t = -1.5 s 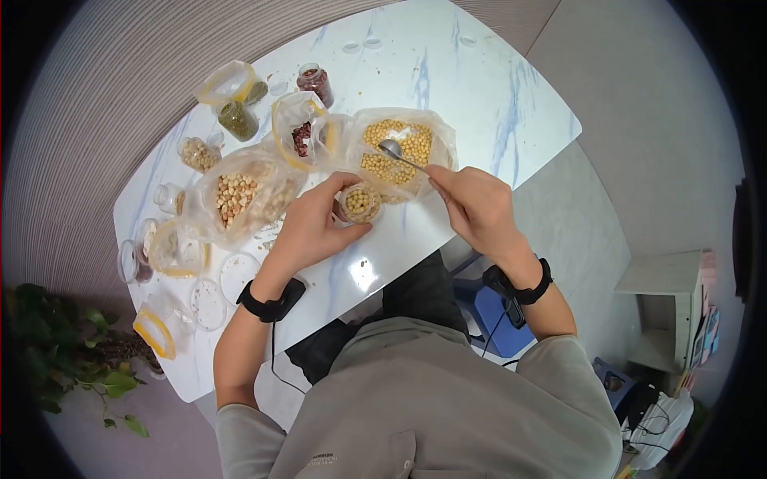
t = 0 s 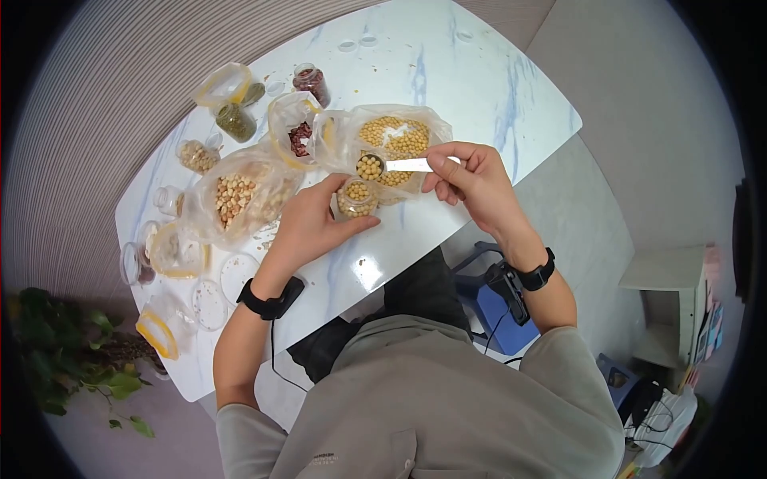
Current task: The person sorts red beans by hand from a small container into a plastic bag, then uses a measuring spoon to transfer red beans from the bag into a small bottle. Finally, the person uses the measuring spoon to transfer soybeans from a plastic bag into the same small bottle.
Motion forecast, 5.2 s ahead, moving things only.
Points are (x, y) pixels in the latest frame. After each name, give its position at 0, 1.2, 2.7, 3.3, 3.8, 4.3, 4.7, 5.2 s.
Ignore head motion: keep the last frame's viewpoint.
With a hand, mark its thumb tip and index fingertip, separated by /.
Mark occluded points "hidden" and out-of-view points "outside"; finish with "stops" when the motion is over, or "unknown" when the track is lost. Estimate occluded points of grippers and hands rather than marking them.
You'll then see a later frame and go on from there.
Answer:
metal measuring spoon: (391, 165) (415, 130) (385, 165) (406, 155) (416, 158) (411, 175) (405, 174) (385, 180)
small clear bottle of soybeans: (357, 198) (356, 206) (356, 197) (353, 211) (353, 211) (351, 217) (350, 217) (355, 209)
left hand: (374, 223)/(350, 180) (342, 172)/(355, 164) (372, 219)/(349, 182) (366, 229)/(352, 191) (364, 235)/(350, 195) (361, 241)/(347, 196) (362, 242)/(346, 196) (372, 236)/(344, 194)
right hand: (432, 157)/(419, 159) (434, 146)/(429, 134) (422, 163)/(410, 158) (440, 178)/(426, 160) (437, 165)/(433, 157) (441, 185)/(427, 174) (435, 164)/(426, 168) (427, 173)/(414, 171)

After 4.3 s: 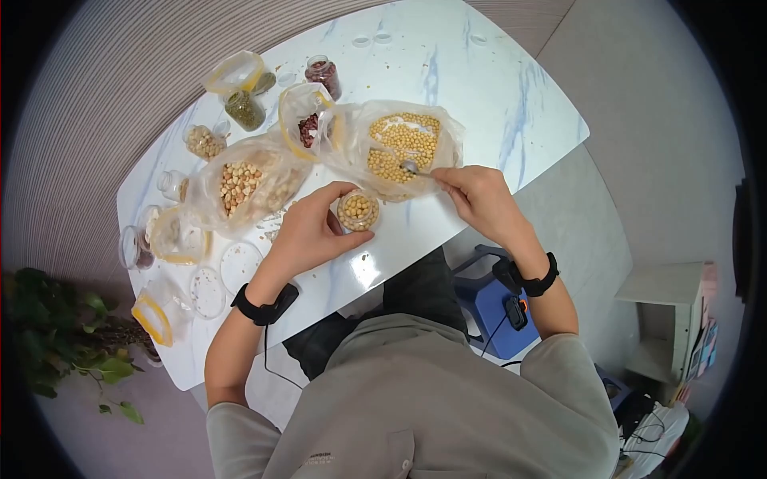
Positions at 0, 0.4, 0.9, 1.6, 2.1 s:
metal measuring spoon: (419, 172) (413, 171) (395, 175) (404, 167) (412, 165)
right hand: (449, 184)/(435, 172) (444, 163)/(435, 167) (438, 170)/(425, 168) (445, 168)/(432, 164) (440, 170)/(439, 154)

